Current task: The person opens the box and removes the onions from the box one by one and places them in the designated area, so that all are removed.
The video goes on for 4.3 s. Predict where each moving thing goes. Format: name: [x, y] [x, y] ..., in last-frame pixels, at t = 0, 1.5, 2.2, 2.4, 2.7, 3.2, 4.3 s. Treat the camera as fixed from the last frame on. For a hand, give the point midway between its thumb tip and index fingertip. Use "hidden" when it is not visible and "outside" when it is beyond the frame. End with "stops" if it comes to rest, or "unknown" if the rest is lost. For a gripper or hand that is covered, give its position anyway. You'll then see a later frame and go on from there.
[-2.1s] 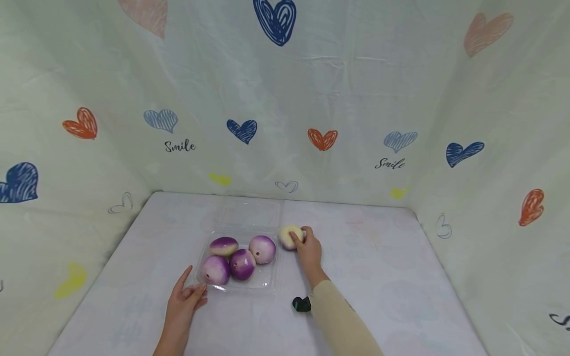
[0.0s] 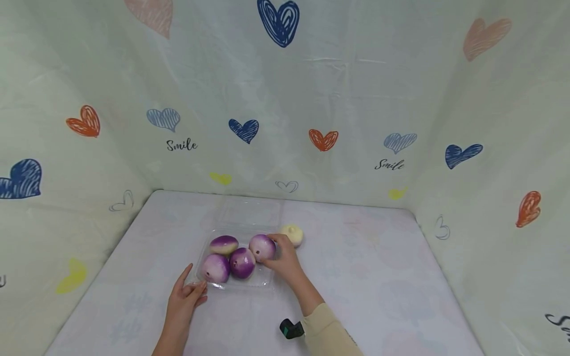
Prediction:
purple and pale pink onion: [262, 248] [262, 247] [272, 244] [280, 246] [292, 246] [303, 249] [264, 248]
right hand: [260, 251] [258, 249] [269, 245] [278, 246] [291, 245] [301, 246] [293, 250]

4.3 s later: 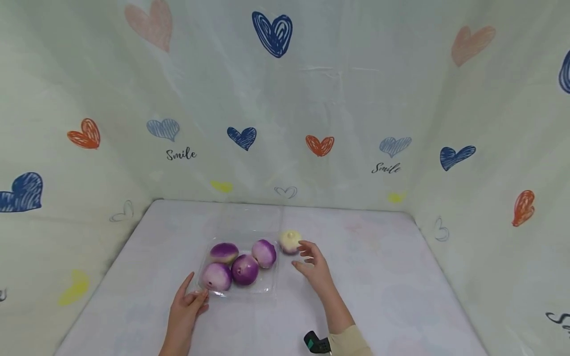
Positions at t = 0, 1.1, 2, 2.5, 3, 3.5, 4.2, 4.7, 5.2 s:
purple and pale pink onion: [264, 253] [262, 257] [273, 254] [280, 247] [284, 246] [296, 251] [307, 241] [314, 240] [315, 242]
right hand: [293, 255] [255, 261] [264, 259] [268, 258] [273, 260] [286, 263] [301, 243] [312, 240] [319, 240]

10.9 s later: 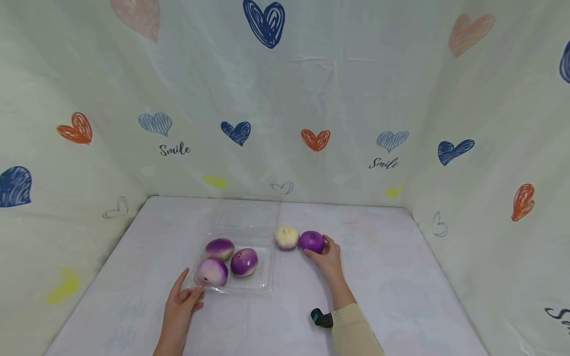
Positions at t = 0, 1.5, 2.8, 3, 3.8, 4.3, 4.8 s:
right hand: [313, 245] [276, 255] [234, 274] stops

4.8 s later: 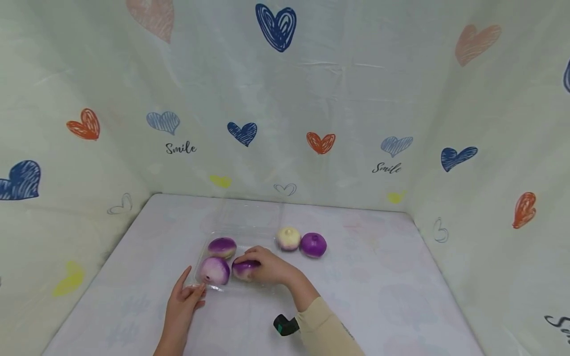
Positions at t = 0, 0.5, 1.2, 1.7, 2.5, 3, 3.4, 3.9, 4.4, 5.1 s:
glossy purple and cream onion: [246, 268] [258, 261] [279, 254] [294, 251] [321, 244] [335, 243] [342, 245] [345, 247] stops
right hand: [238, 273] [252, 264] [274, 254] [289, 248] [316, 241] [331, 239] [341, 239] [345, 244] [349, 245] [347, 250]

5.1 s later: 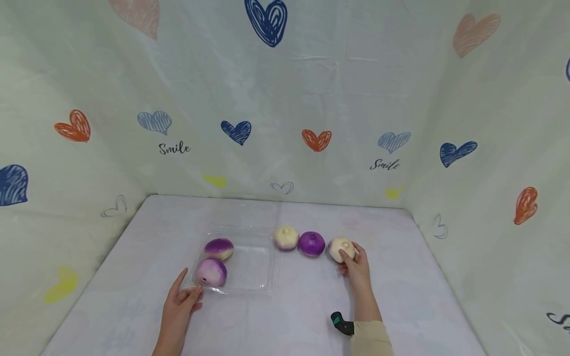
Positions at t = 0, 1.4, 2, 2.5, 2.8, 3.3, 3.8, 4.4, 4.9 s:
right hand: [345, 248] [343, 247] [343, 247] [346, 252] [338, 254] [305, 257] [275, 262] [242, 271] [223, 274]

